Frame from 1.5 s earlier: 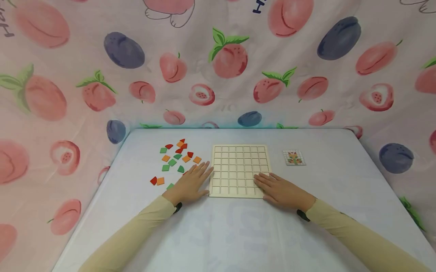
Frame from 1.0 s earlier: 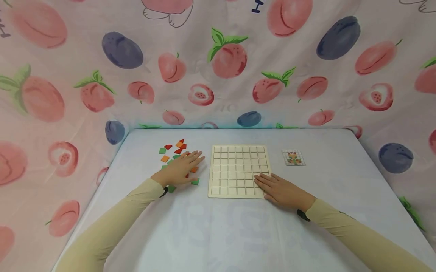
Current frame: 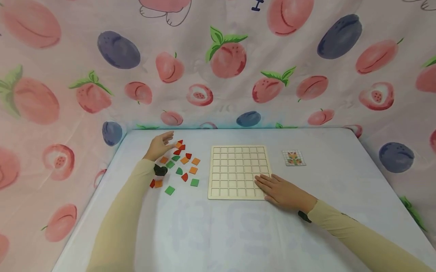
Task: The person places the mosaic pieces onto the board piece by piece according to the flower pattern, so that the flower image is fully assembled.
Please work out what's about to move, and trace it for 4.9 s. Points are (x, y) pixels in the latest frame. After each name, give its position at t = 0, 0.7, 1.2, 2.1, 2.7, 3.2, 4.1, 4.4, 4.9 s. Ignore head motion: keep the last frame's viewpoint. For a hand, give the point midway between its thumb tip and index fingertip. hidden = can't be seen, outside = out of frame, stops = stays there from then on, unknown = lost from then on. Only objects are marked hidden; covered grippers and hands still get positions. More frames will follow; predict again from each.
red triangular mosaic piece: (181, 142) (181, 142) (186, 143) (193, 145) (193, 145) (193, 145) (216, 146) (228, 150) (237, 154)
left hand: (177, 139) (180, 141) (186, 142) (194, 145) (195, 146) (195, 147) (217, 147) (229, 152) (238, 156)

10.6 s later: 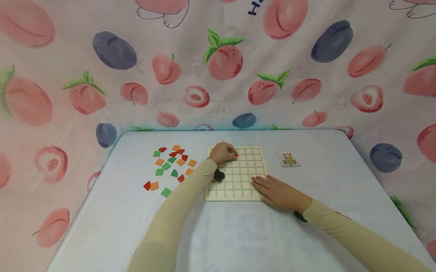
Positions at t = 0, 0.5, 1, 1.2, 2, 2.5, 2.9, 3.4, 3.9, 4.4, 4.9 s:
left hand: (239, 156) (239, 156) (237, 156) (235, 155) (228, 156) (217, 169) (196, 173) (193, 181) (192, 171) (183, 158) (186, 157)

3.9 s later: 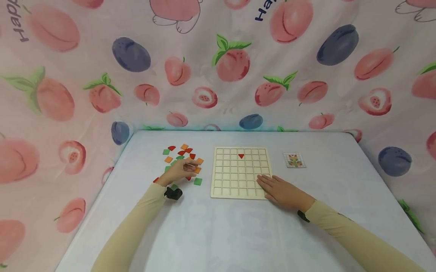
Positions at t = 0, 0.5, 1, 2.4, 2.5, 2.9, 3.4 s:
left hand: (199, 169) (191, 157) (194, 156) (199, 159) stops

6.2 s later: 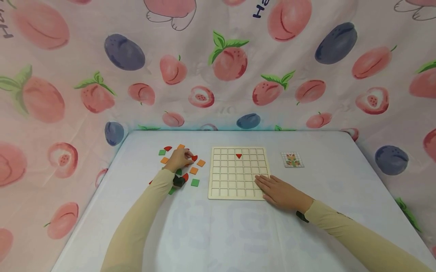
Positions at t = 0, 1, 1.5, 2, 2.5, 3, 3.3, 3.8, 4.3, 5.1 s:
red quarter-circle mosaic piece: (195, 158) (198, 157) (197, 158) (197, 158) (202, 152) (219, 153) (224, 154) (229, 156) stops
left hand: (195, 160) (199, 159) (198, 158) (198, 157) (203, 153) (220, 154) (226, 154) (230, 156) stops

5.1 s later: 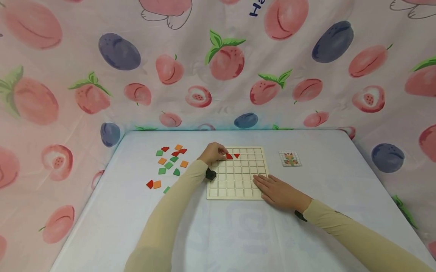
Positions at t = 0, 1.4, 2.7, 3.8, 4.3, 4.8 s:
red quarter-circle mosaic piece: (183, 151) (183, 150) (187, 151) (190, 153) stops
left hand: (229, 156) (184, 150) (190, 153) (191, 154) (191, 155) (191, 158)

